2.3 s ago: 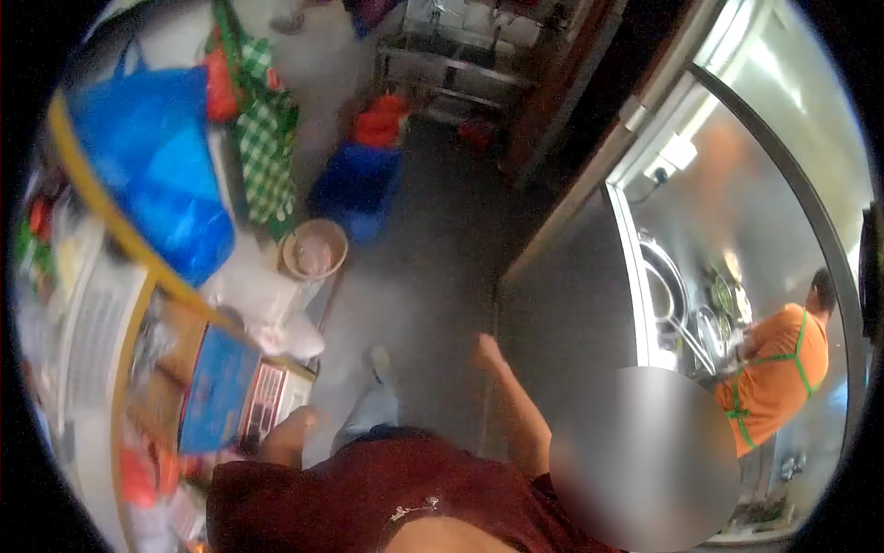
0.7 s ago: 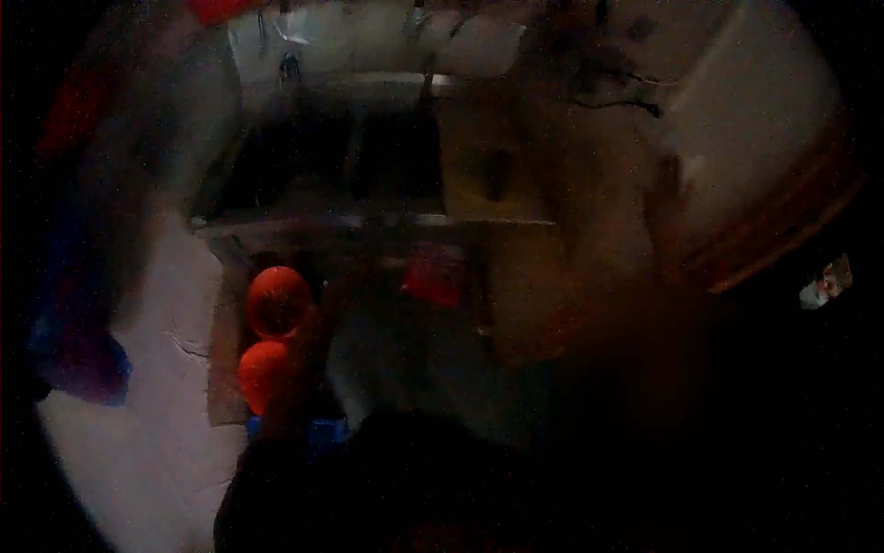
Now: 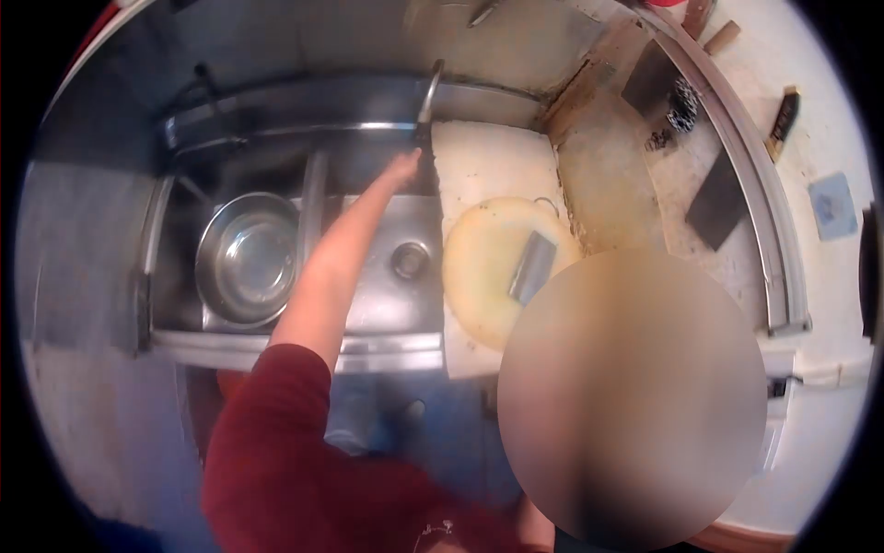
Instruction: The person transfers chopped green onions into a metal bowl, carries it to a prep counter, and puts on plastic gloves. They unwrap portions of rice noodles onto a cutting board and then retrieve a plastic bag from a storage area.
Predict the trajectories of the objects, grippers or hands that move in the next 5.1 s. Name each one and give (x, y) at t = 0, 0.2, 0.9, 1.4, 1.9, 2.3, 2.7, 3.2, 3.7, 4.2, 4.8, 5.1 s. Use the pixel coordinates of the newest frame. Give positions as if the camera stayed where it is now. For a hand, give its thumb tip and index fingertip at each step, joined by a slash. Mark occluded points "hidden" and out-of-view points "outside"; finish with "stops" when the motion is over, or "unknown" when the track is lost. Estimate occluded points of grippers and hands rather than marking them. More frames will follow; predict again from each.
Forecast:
left hand: (419, 149)/(414, 164) (427, 136)/(421, 142) (427, 191)/(420, 192) (443, 186)/(432, 184) (416, 151)/(420, 153) (421, 155)/(407, 141) (478, 343)/(473, 335) (518, 544)/(518, 539) outside outside unknown
right hand: (520, 387)/(537, 362) (489, 336)/(497, 314) (411, 136)/(396, 152) (423, 177)/(417, 176) (409, 248)/(415, 238) (408, 311)/(412, 292) outside outside outside outside outside outside

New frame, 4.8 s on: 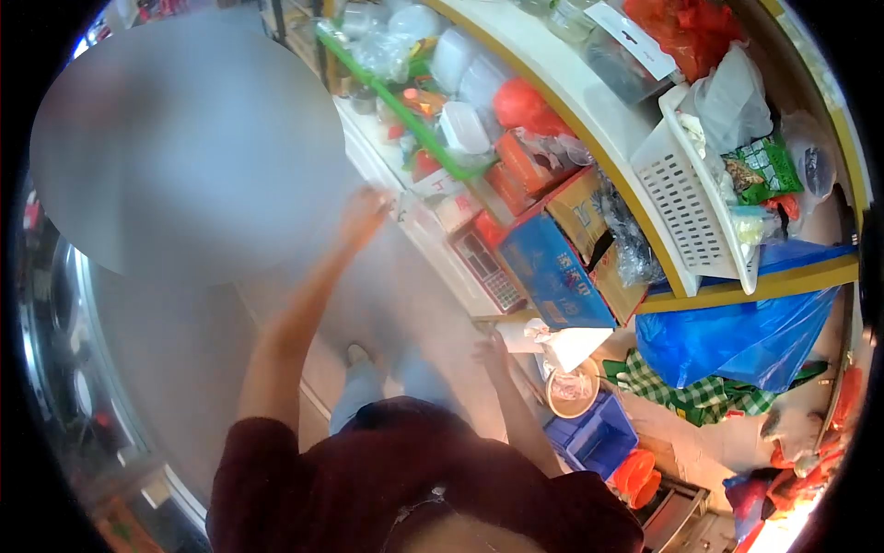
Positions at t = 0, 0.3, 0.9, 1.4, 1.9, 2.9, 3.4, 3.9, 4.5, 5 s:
translucent disposable glove: hidden hidden (528, 110) (442, 120) (352, 129) (267, 95) (209, 36) (175, 67) (156, 77) (114, 108)
left hand: (388, 217)/(385, 207) (570, 151)/(577, 136) (520, 105)/(521, 109) (401, 93)/(405, 91) (349, 129)/(354, 132) (261, 87)/(264, 93) (201, 34)/(201, 39) (173, 67)/(173, 69) (150, 76)/(149, 82) (107, 111)/(109, 114)
right hand: (477, 350)/(478, 338) (463, 325)/(469, 309) (501, 156)/(527, 135) (480, 167)/(499, 149) (503, 171)/(503, 171) (278, 75)/(278, 86) (210, 26)/(213, 29) (177, 64)/(174, 64) (156, 75)/(161, 74) (110, 106)/(111, 109)

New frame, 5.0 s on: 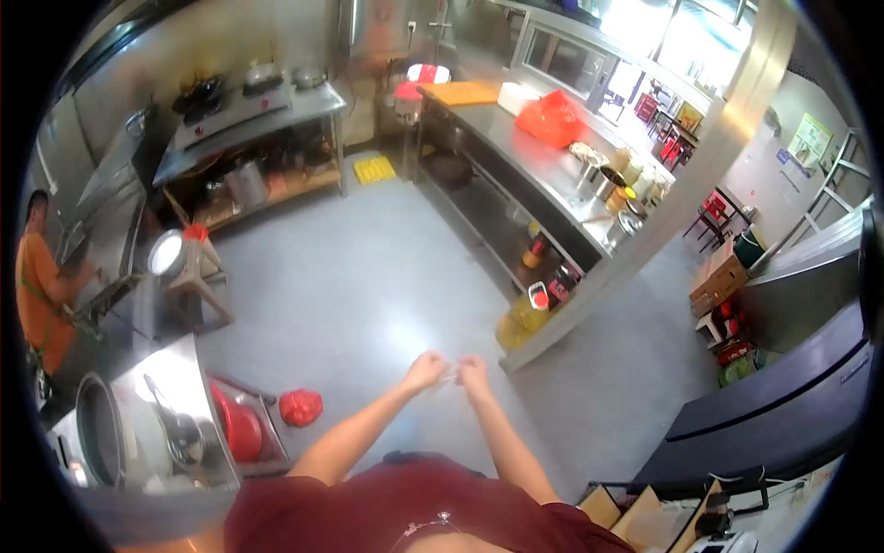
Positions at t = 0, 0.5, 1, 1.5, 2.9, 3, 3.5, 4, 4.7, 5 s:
translucent disposable glove: (450, 380) (430, 288) (394, 195) (325, 164) (303, 355) (295, 472) outside hidden hidden hidden
left hand: (446, 359)/(442, 363) (426, 242)/(421, 240) (384, 196)/(384, 200) (320, 162)/(326, 170) (301, 374)/(305, 361) (308, 474)/(304, 455) unknown
right hand: (459, 362)/(456, 361) (434, 262)/(436, 267) (380, 185)/(381, 186) (327, 164)/(328, 174) (330, 374)/(329, 374) (346, 471)/(343, 471) outside unknown

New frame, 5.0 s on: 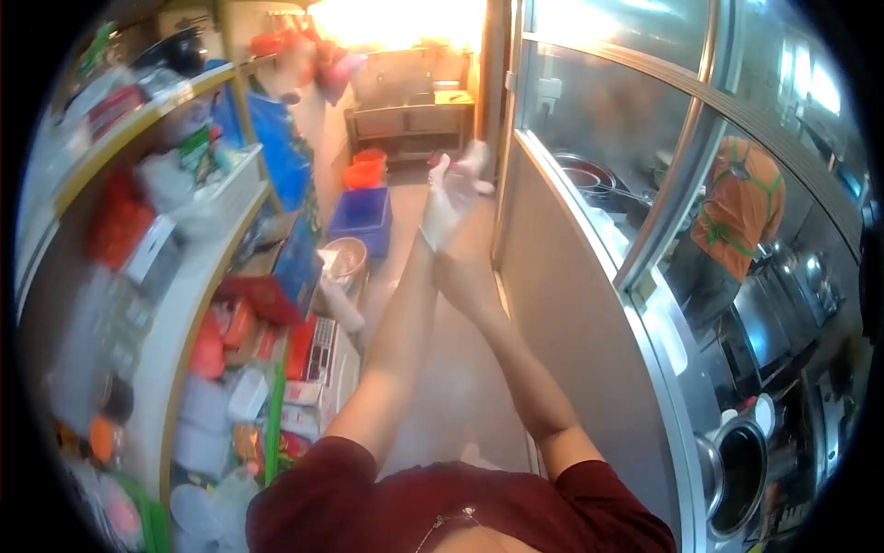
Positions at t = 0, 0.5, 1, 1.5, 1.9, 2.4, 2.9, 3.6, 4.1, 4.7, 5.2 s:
left hand: (440, 151)/(480, 144) (407, 132)/(421, 131) (393, 109)/(399, 115) (427, 59)/(430, 58) (451, 53)/(461, 50) (458, 53)/(460, 53) (474, 60)/(475, 60) (488, 131)/(496, 142) (497, 245)/(508, 265) (482, 464)/(480, 475) outside
right hand: (436, 258)/(442, 263) (412, 179)/(416, 181) (397, 125)/(398, 128) (424, 88)/(426, 91) (453, 81)/(454, 78) (457, 84)/(458, 78) (476, 161)/(484, 164) (467, 129)/(466, 129) (486, 216)/(484, 218) (482, 396)/(485, 422) outside

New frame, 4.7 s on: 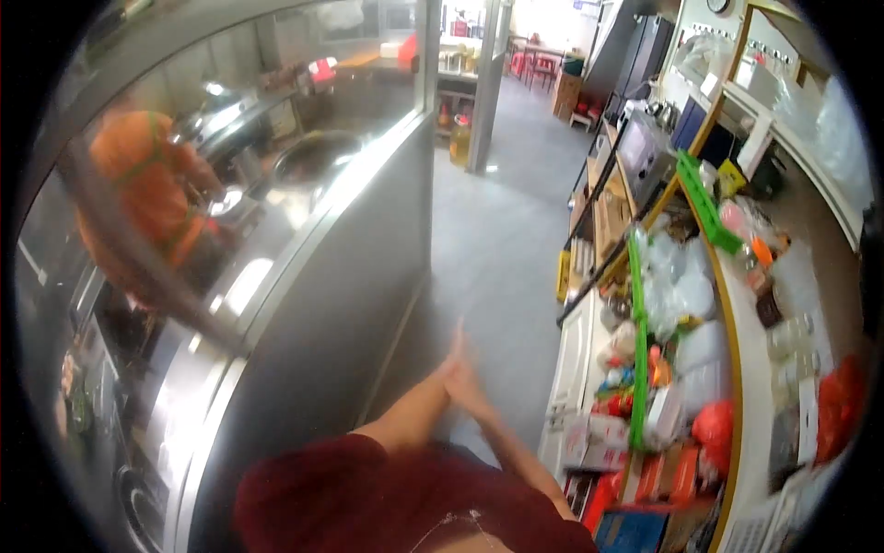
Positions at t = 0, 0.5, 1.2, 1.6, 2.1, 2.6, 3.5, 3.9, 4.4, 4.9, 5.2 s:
left hand: (468, 323)/(471, 322) (491, 203)/(492, 209) (501, 93)/(498, 90) (413, 88)/(418, 92) (412, 62)/(414, 66) (383, 64)/(383, 69) (411, 35)/(413, 36) (411, 47)/(411, 47) stops
right hand: (449, 370)/(464, 333) (498, 234)/(497, 225) (496, 117)/(498, 119) (447, 89)/(442, 89) (437, 77)/(436, 78) (413, 51)/(413, 52) (415, 46)/(416, 44) (426, 44)/(427, 44) (435, 56)/(436, 57) (442, 59)/(442, 60) (446, 59)/(447, 60)

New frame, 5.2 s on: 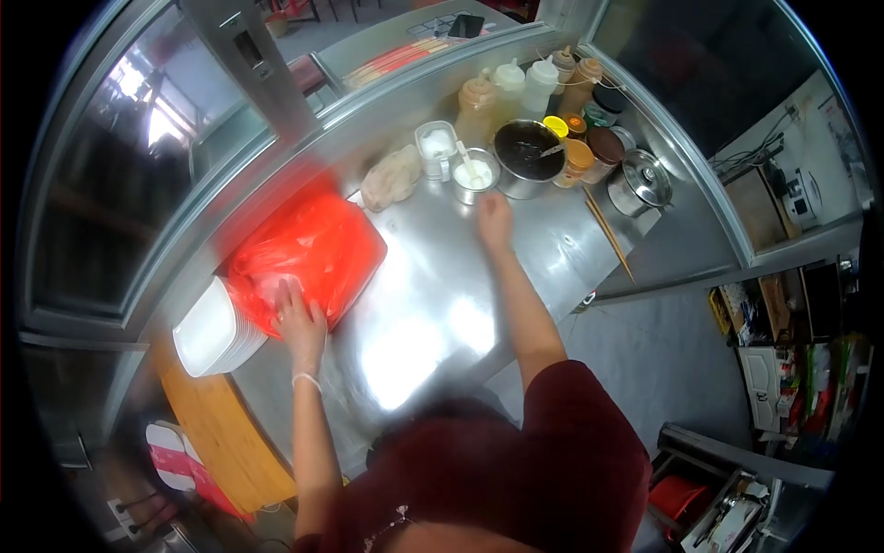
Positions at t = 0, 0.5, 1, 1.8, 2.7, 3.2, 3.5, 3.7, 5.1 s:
red plastic bag: (307, 263) (307, 263) (308, 263) (304, 263) (315, 277) (310, 271) (309, 266) (306, 262) (314, 291)
rice noodles in clear plastic wrap: (279, 290) (279, 290) (279, 290) (279, 290) (279, 290) (287, 283) (278, 289) hidden (282, 335)
left hand: (311, 303)/(291, 281) (312, 304)/(291, 280) (313, 305)/(291, 281) (311, 308)/(289, 285) (319, 349)/(303, 341) (307, 312)/(296, 299) (280, 314)/(249, 293) (298, 303)/(279, 283) (255, 350)/(261, 349)
right hand: (483, 197)/(488, 201) (516, 181)/(532, 190) (518, 177)/(534, 182) (473, 208)/(488, 212) (349, 248)/(347, 217) (316, 256)/(323, 259) (316, 268)/(304, 246) (321, 282)/(300, 259) (356, 357)/(357, 347)

